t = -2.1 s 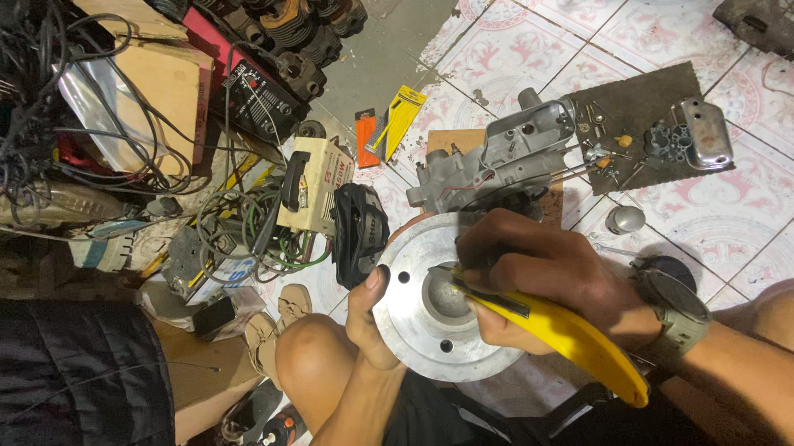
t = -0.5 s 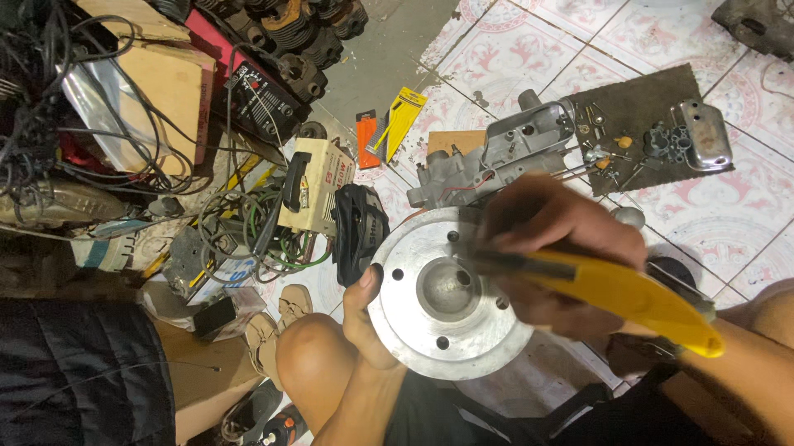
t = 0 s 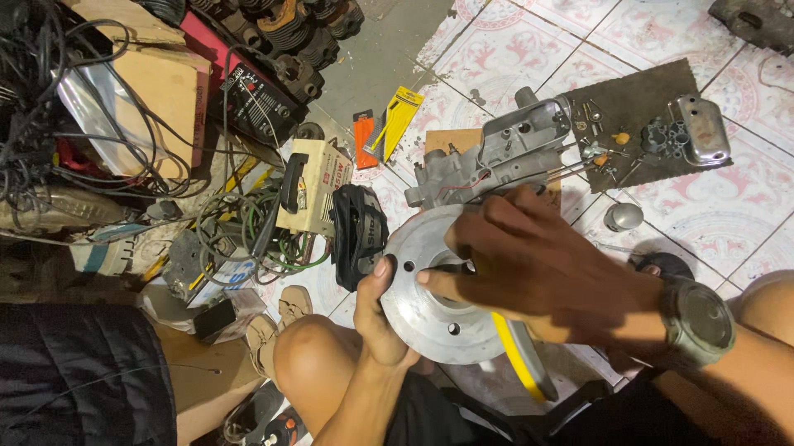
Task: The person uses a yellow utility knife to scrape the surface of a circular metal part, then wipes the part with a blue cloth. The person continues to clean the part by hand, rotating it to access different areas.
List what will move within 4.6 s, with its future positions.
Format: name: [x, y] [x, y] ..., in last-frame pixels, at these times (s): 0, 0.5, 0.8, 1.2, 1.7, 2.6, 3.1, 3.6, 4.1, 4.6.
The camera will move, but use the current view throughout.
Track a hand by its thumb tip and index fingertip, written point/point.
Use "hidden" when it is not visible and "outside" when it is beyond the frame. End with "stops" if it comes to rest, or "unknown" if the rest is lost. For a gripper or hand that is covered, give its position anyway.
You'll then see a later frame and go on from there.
yellow utility knife: [519, 349] [563, 285] [575, 252] [561, 249] [543, 276] [572, 253] [552, 268] [537, 279] [536, 291] [583, 238]
left hand: [383, 269]/[432, 234] [369, 270]/[419, 235] [359, 272]/[404, 237] [363, 274]/[408, 238] [367, 279]/[411, 244] [365, 280]/[408, 242] [377, 290]/[422, 222] [376, 285]/[417, 231] [372, 288]/[422, 227] [367, 283]/[411, 225]
right hand: [466, 275]/[431, 280] [482, 219]/[486, 195] [483, 263]/[485, 226] [470, 269]/[470, 234] [461, 298]/[452, 263] [475, 273]/[472, 241] [455, 288]/[457, 259] [452, 299]/[444, 269] [451, 308]/[444, 283] [497, 242]/[498, 203]

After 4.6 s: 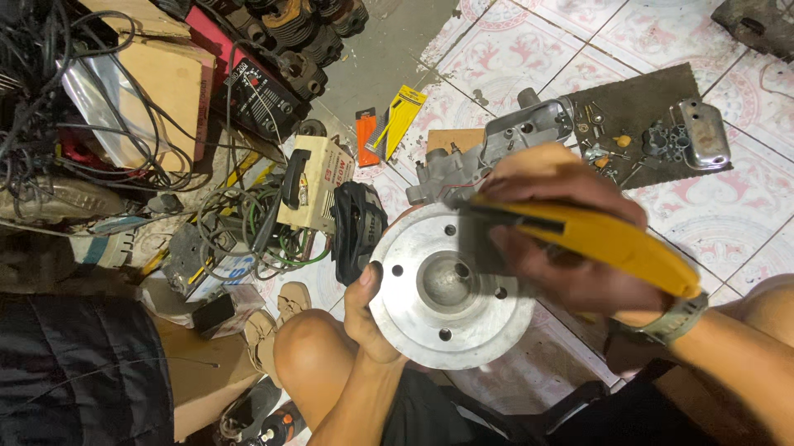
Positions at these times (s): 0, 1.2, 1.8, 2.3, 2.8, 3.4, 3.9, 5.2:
yellow utility knife: [588, 233] [533, 293] [534, 297] [538, 299] [534, 296] [535, 305] [591, 226] [592, 255]
left hand: [371, 276]/[416, 220] [371, 274]/[428, 221] [373, 275]/[431, 221] [372, 275]/[432, 223] [373, 276]/[431, 223] [372, 277]/[433, 221] [366, 260]/[419, 220] [370, 279]/[399, 220]
right hand: [502, 236]/[504, 197] [455, 303]/[452, 268] [455, 307]/[452, 268] [455, 304]/[453, 276] [457, 301]/[452, 270] [455, 308]/[448, 271] [518, 219]/[529, 186] [507, 250]/[504, 210]

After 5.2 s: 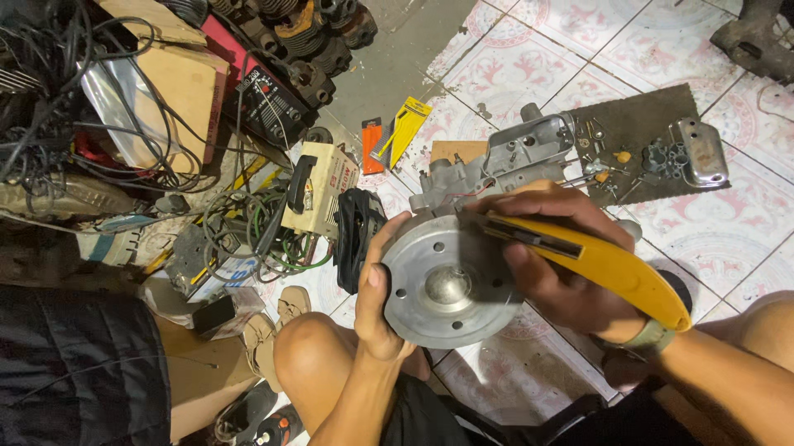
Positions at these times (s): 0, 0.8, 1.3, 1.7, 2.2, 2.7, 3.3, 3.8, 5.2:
yellow utility knife: [589, 258] [598, 267] [603, 267] [598, 266] [590, 279] [582, 291] stops
left hand: [376, 278]/[405, 223] [384, 291]/[409, 233] [389, 289]/[411, 233] stops
right hand: [509, 252]/[507, 214] [498, 266]/[489, 240] [501, 256]/[491, 240] [497, 267]/[490, 237] [490, 271]/[489, 239] [486, 270]/[489, 239] [489, 289]/[486, 240] [485, 283]/[486, 243] [483, 285]/[486, 242]

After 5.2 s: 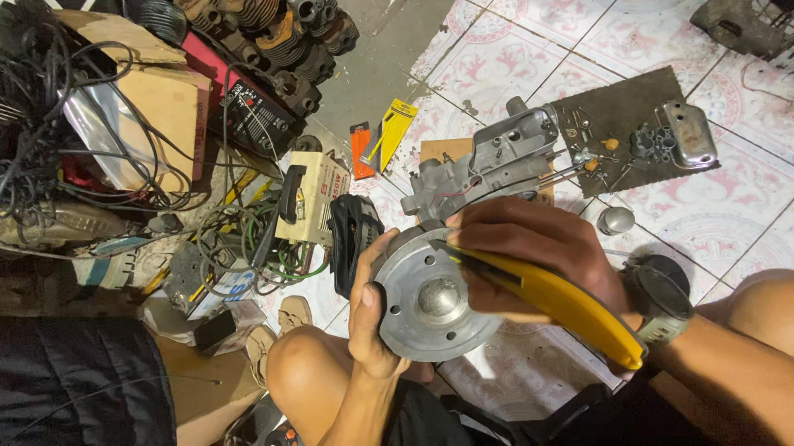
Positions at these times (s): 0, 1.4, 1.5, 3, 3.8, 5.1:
round silver metal cylinder head: [439, 294] [445, 294] [450, 296] [439, 286] [412, 275] [401, 273]
yellow utility knife: [551, 292] [545, 277] [560, 243] [612, 198] [550, 289] [513, 297]
left hand: [370, 299]/[394, 241] [380, 292]/[404, 238] [385, 289]/[411, 239] [362, 277]/[400, 232] [341, 291]/[366, 227] [359, 293]/[360, 231]
right hand: [458, 291]/[459, 248] [458, 280]/[456, 244] [471, 268]/[467, 254] [513, 233]/[493, 203] [460, 301]/[460, 265] [448, 297]/[441, 272]

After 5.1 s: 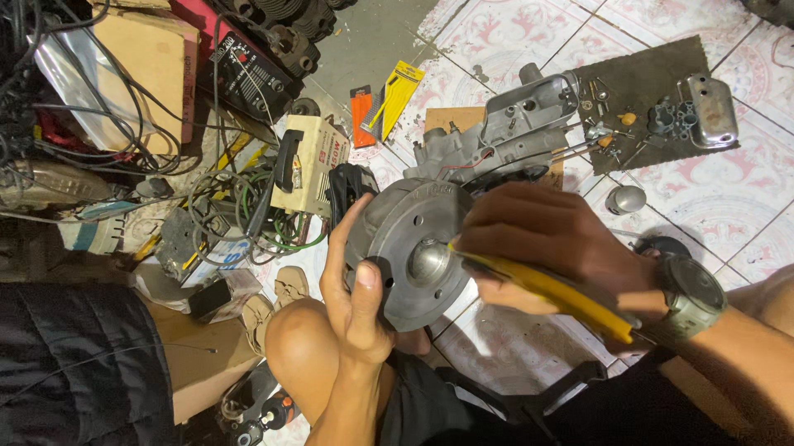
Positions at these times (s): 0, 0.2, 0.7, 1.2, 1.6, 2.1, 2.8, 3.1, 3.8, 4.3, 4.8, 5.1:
round silver metal cylinder head: [413, 254] [413, 253] [418, 257] [411, 254] [414, 255] [417, 248] [420, 248] [429, 252] [445, 258] stops
yellow utility knife: [541, 285] [539, 282] [556, 281] [533, 308] [527, 324] [520, 302] [528, 283] [538, 272] [529, 246] [527, 231] [525, 220] [527, 222]
left hand: [369, 276]/[367, 205] [364, 271]/[366, 203] [350, 274]/[365, 206] [331, 271]/[361, 211] [331, 283]/[358, 212] [338, 266]/[365, 207] [343, 257]/[380, 207] [352, 249]/[389, 207] [375, 236]/[434, 218] stops
right hand: [466, 282]/[460, 254] [462, 282]/[458, 251] [469, 289]/[467, 255] [470, 299]/[460, 264] [461, 314]/[475, 281] [456, 289]/[463, 265] [469, 292]/[462, 251] [475, 291]/[461, 251] [478, 278]/[478, 251] [475, 270]/[485, 251] [472, 255]/[480, 238] [474, 265]/[484, 245]

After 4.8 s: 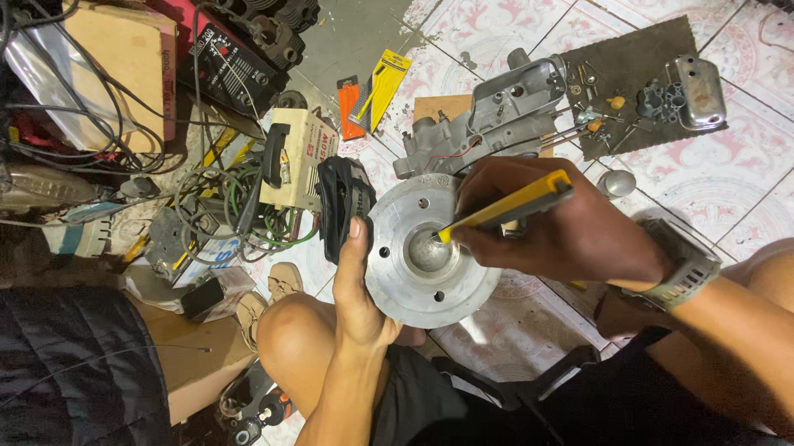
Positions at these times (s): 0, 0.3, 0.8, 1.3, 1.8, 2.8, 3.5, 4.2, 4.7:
round silver metal cylinder head: [429, 250] [429, 249] [432, 250] [416, 245] [417, 246] [416, 245] [409, 247] [407, 240] [406, 247]
yellow utility knife: [509, 207] [510, 209] [508, 213] [516, 238] [510, 223] [508, 232] [517, 292] [628, 187] [645, 134]
left hand: [356, 228]/[423, 213] [354, 229]/[419, 213] [356, 230]/[421, 213] [335, 240]/[387, 205] [337, 238]/[395, 207] [333, 240]/[393, 206] [325, 265]/[361, 203] [319, 256]/[363, 201] [344, 236]/[383, 214]
right hand: [456, 244]/[464, 227] [458, 254]/[467, 234] [457, 253]/[467, 233] [454, 269]/[485, 249] [453, 259]/[474, 247] [451, 270]/[473, 252] [447, 296]/[462, 268] [554, 184]/[542, 155] [581, 117]/[576, 138]

